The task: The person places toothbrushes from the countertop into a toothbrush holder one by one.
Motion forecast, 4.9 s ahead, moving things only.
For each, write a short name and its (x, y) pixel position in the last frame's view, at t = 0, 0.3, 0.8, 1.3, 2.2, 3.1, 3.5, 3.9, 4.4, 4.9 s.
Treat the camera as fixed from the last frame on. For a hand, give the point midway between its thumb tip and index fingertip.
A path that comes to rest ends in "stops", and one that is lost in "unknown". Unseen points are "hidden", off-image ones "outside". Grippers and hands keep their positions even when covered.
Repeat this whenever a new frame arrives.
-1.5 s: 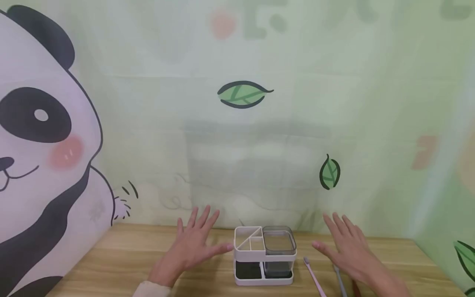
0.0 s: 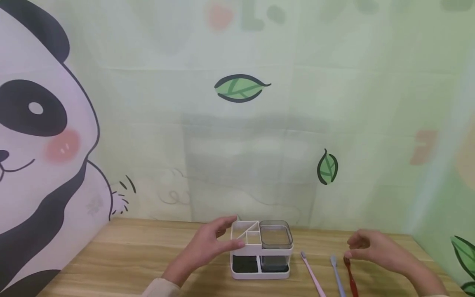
red toothbrush: (352, 282) (352, 282) (352, 282) (351, 283) (358, 278) (345, 248) (325, 225) (304, 211) (283, 205) (269, 206)
right hand: (334, 240) (339, 244) (343, 257) (337, 261) (339, 258) (328, 216) (315, 198) (300, 187) (282, 183) (269, 187)

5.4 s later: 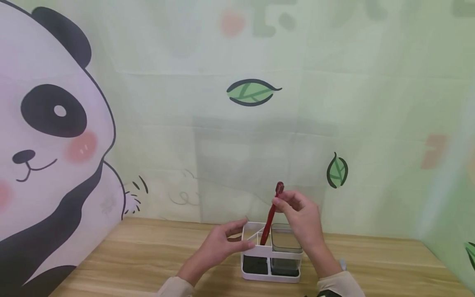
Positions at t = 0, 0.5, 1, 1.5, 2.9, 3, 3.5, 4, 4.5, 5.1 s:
red toothbrush: (271, 216) (266, 226) (263, 233) stops
right hand: (269, 196) (263, 203) (257, 210) (255, 214) (255, 217) (255, 217) (267, 210) (295, 212) (312, 223) (323, 237)

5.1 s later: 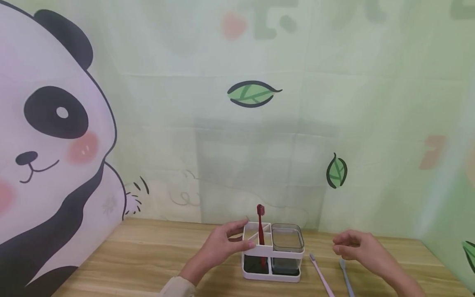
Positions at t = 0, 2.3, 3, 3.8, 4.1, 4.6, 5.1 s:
light blue toothbrush: (349, 285) (349, 283) (348, 266) (330, 246) (318, 232) (297, 218) (286, 212)
right hand: (323, 237) (332, 263) (330, 241) (317, 218) (309, 208) (293, 196) (285, 192)

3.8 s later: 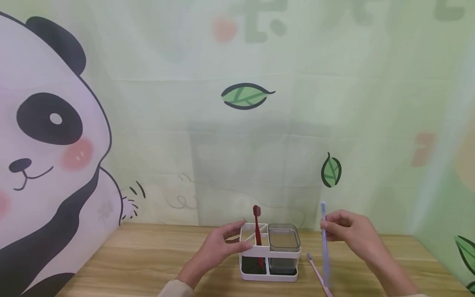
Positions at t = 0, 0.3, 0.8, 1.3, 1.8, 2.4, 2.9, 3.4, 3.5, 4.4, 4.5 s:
light blue toothbrush: (325, 245) (313, 231) (292, 218) (281, 212) (273, 220) (268, 230) (266, 234) stops
right hand: (312, 218) (304, 208) (289, 196) (280, 192) (273, 197) (265, 207) (261, 213) (261, 217) (261, 217) (263, 217) (265, 216)

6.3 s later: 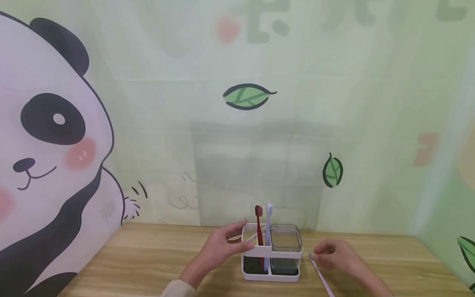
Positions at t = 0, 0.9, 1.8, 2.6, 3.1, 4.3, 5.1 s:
pink toothbrush: (323, 279) (324, 279) (329, 265) (319, 247) (296, 224) (272, 226) (268, 239)
right hand: (307, 247) (308, 258) (308, 239) (306, 216) (292, 198) (272, 200) (266, 215)

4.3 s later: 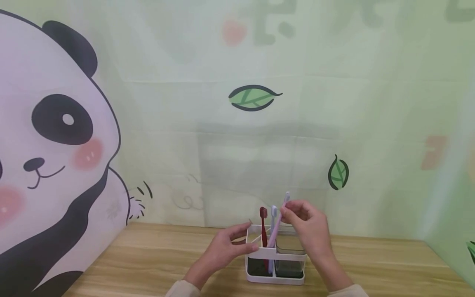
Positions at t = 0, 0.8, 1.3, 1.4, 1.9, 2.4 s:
pink toothbrush: (277, 228) (272, 240) stops
right hand: (277, 202) (271, 216) (269, 219) (269, 219) (267, 221) (267, 223)

